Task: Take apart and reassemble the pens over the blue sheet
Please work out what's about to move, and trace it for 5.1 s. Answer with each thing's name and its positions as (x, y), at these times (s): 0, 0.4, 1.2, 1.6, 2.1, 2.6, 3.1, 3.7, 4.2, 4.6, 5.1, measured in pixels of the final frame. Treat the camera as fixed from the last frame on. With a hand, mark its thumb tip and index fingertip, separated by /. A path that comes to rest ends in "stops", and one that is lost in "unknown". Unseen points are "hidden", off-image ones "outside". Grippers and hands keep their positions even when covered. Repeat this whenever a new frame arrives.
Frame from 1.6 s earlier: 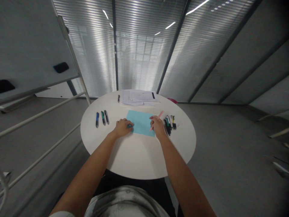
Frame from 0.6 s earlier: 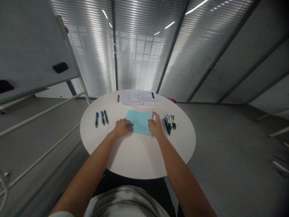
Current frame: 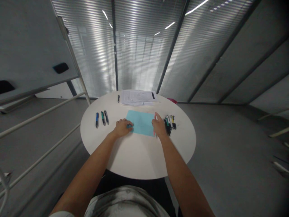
pink pen: (155, 124) (163, 125) (162, 122) (162, 122) (165, 128) stops
black pen barrel: (107, 117) (107, 117) (107, 117) (107, 117) (107, 117) (107, 117) (109, 113) (109, 114) (109, 114) (110, 115) (130, 113)
left hand: (132, 128)/(132, 126) (132, 128)/(132, 126) (131, 128)/(132, 126) (131, 128)/(132, 126) (131, 127)/(132, 126) (114, 117)/(111, 113) (109, 119)/(109, 116) (107, 119)/(107, 116) (107, 118)/(107, 116) (108, 118)/(106, 118) (125, 115)/(126, 113)
right hand: (154, 121)/(156, 114) (161, 123)/(166, 115) (164, 121)/(164, 122) (165, 123)/(163, 122) (151, 123)/(149, 121) (149, 125)/(146, 124) (150, 125)/(146, 124) (149, 125)/(146, 124) (149, 125)/(146, 124) (149, 125)/(146, 124) (149, 122)/(147, 119)

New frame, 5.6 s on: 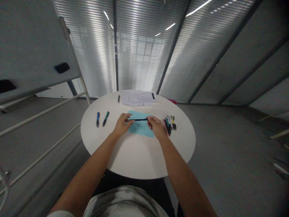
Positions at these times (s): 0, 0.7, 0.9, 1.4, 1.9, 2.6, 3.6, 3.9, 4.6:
left hand: (133, 121)/(132, 115) (131, 118)/(130, 119) (130, 118)/(128, 119) (130, 118)/(128, 119) (129, 117)/(127, 119) stops

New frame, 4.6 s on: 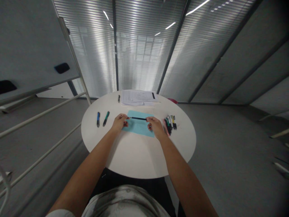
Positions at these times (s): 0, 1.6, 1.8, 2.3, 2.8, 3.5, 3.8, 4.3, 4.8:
black pen barrel: (140, 119) (142, 119) (143, 119) (143, 119) (143, 120) (141, 121) (140, 121) (150, 118) (153, 116)
right hand: (147, 119)/(147, 120) (150, 118)/(149, 119) (150, 119)/(149, 119) (150, 118)/(149, 119) (149, 119)/(149, 119) (148, 120)/(147, 120) (147, 120)/(146, 120) (157, 116)/(159, 114) (159, 114)/(161, 114)

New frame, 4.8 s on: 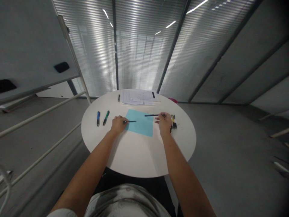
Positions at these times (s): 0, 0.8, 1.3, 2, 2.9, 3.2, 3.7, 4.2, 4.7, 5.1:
black pen barrel: (153, 115) (151, 117) (148, 119) (143, 122) stops
left hand: (127, 122)/(128, 121) (121, 122)/(122, 121) (122, 122)/(123, 120) (134, 124)/(135, 123) (135, 124)/(136, 124) (132, 122)/(133, 122) (128, 120)/(130, 118) (122, 122)/(125, 119) stops

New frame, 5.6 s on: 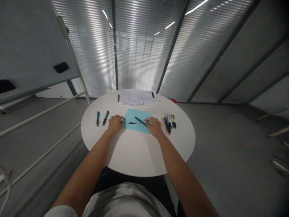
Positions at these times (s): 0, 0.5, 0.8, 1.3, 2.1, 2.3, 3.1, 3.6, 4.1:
black pen barrel: (141, 122) (141, 121) (141, 121) (141, 121) (144, 118) (144, 119) (145, 114) stops
thin pen refill: (131, 123) (131, 123) (131, 123) (131, 123) (132, 124) (131, 124) (130, 118) (127, 114) (127, 114)
left hand: (121, 122)/(124, 119) (124, 120)/(126, 118) (131, 123)/(131, 122) (131, 124)/(132, 123) (131, 124)/(132, 123) (131, 125)/(132, 124) (131, 119)/(131, 120) (126, 114)/(127, 114) (126, 113)/(126, 114)
right hand: (147, 122)/(145, 121) (145, 122)/(144, 122) (145, 123)/(144, 122) (145, 123)/(145, 122) (148, 120)/(148, 121) (149, 119)/(148, 121) (150, 117)/(148, 119) stops

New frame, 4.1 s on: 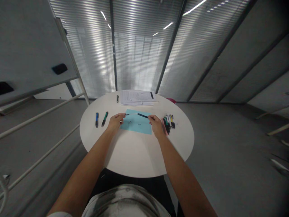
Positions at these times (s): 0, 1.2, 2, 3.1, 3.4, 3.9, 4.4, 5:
black pen barrel: (144, 116) (144, 116) (143, 120) (146, 114) (146, 117) (142, 124) stops
left hand: (125, 114)/(125, 115) (126, 116)/(125, 117) (126, 118)/(126, 118) (127, 118)/(129, 116) (128, 121)/(130, 120) (129, 124)/(132, 124) (130, 125)/(132, 124) (134, 123)/(134, 120)
right hand: (150, 117)/(149, 118) (150, 118)/(149, 118) (147, 119)/(147, 119) (146, 119)/(146, 117) (147, 121)/(147, 118) (143, 126)/(140, 124) (143, 126)/(141, 125) (139, 124)/(137, 123)

